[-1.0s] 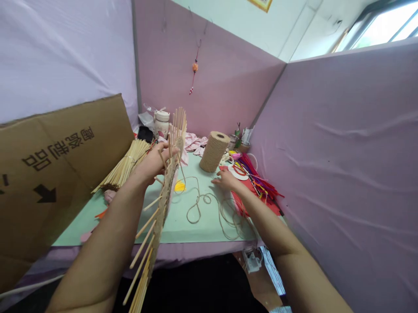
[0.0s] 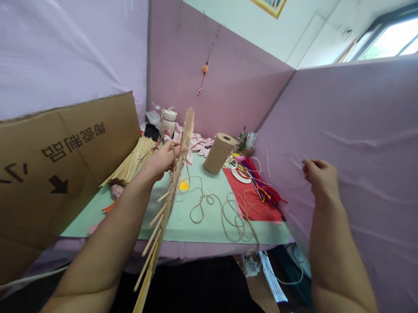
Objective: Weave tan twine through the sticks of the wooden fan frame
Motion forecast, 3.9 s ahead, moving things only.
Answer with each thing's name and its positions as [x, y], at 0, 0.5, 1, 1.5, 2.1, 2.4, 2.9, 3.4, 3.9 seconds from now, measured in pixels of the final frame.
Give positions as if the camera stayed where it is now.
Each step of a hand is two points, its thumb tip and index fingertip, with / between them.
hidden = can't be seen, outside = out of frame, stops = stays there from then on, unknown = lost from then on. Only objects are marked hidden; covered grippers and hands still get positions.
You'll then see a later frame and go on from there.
woven wooden fan frame: [172, 191] [178, 190] [182, 195] [195, 194] [209, 193] stops
tan twine strand: [230, 210] [230, 213] [251, 204] [240, 212] [235, 218] stops
left hand: [188, 148]/[182, 149] [195, 151]/[190, 150] [199, 148]/[193, 147] unknown

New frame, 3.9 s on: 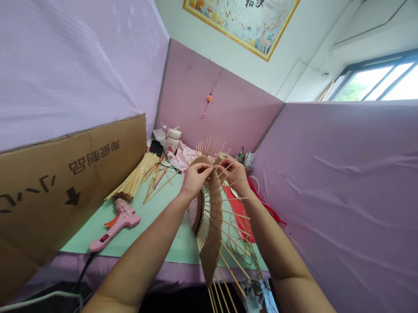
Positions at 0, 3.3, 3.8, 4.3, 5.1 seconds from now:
tan twine strand: [238, 238] [235, 234] [234, 233] stops
left hand: [216, 167]/[213, 169] [208, 168]/[212, 165] [206, 167]/[209, 165] [206, 167]/[209, 164] [203, 168]/[205, 162]

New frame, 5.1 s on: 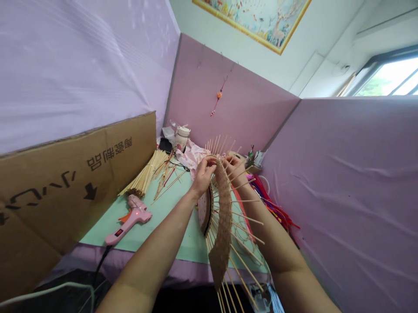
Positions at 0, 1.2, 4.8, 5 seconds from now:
woven wooden fan frame: [217, 209] [219, 206] [231, 30] [224, 79]
tan twine strand: [244, 233] [252, 222] [281, 244] [271, 246]
left hand: [214, 166]/[216, 161] [215, 166]/[223, 161] [202, 106]/[187, 93] [204, 124]/[195, 115]
right hand: [221, 159]/[225, 163] [232, 148]/[231, 151] [302, 230]/[290, 236] [316, 301]/[298, 289]

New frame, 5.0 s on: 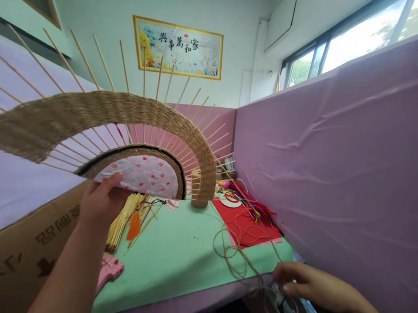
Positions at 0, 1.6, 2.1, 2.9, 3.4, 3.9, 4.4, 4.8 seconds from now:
woven wooden fan frame: [127, 139] [175, 204] [181, 207] [184, 215] [187, 215] [186, 225] [179, 232] [179, 234]
tan twine strand: [242, 248] [248, 240] [242, 241] [234, 253] [230, 256] [225, 251] [221, 240] [206, 244]
left hand: [124, 173]/[115, 170] [153, 209]/[153, 204] [159, 212]/[160, 207] [156, 212]/[161, 208] [163, 209]/[165, 212] [167, 211]/[166, 202] [177, 202]/[182, 185] [178, 200]/[185, 193]
right hand: [282, 285]/[276, 280] [258, 218]/[260, 223] [251, 226]/[254, 232] [212, 227]/[207, 220] [210, 218]/[206, 219] [195, 224]/[193, 226] [182, 230]/[184, 229] [197, 237]/[195, 236]

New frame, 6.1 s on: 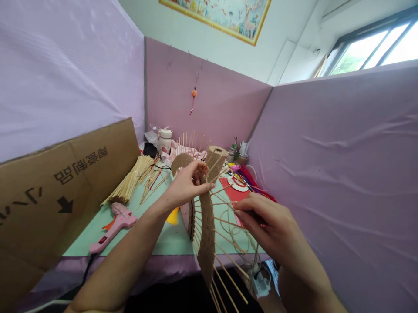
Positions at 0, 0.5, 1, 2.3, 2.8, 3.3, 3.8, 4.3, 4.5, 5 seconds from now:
tan twine strand: [233, 219] [236, 221] [242, 217] [237, 218] [241, 218] [238, 223] [239, 224] [238, 224] [238, 226] [245, 236]
left hand: [214, 185]/[208, 172] [215, 185]/[208, 172] [214, 186]/[208, 173] [202, 192]/[217, 189] [213, 196]/[213, 196] [206, 196]/[214, 194] [208, 202]/[215, 192] [214, 210]/[215, 209] [214, 206]/[214, 208] [217, 202]/[216, 205]
right hand: [237, 212]/[235, 216] [243, 207]/[250, 222] [250, 193]/[253, 201] [222, 236]/[212, 231] [253, 206]/[251, 213] [247, 226]/[246, 233] [219, 246]/[221, 259] [222, 245]/[220, 253] [243, 246]/[236, 246] [260, 269]/[254, 267]

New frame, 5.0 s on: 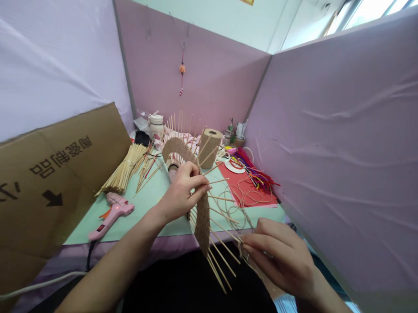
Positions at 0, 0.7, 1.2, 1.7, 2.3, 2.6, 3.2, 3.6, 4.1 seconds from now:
woven wooden fan frame: [197, 191] [190, 165] [189, 163] [192, 167] [194, 170] [191, 170] [192, 170] [191, 169] [192, 159]
tan twine strand: [235, 216] [241, 201] [240, 200] [240, 199] [241, 201] [238, 198] [231, 199] [234, 201] [238, 200]
left hand: [208, 185]/[208, 188] [199, 151]/[199, 155] [206, 170]/[205, 162] [209, 181]/[215, 171] [216, 179]/[220, 181] [211, 178]/[213, 180] [213, 178]/[213, 180] [210, 173]/[211, 175] [205, 152]/[206, 156]
right hand: [250, 244]/[243, 243] [204, 189]/[206, 193] [207, 190]/[206, 190] [203, 195]/[203, 197] [206, 198]/[204, 200] [211, 195]/[207, 196] [231, 210]/[226, 209] [236, 216]/[232, 222] [211, 194]/[208, 188]

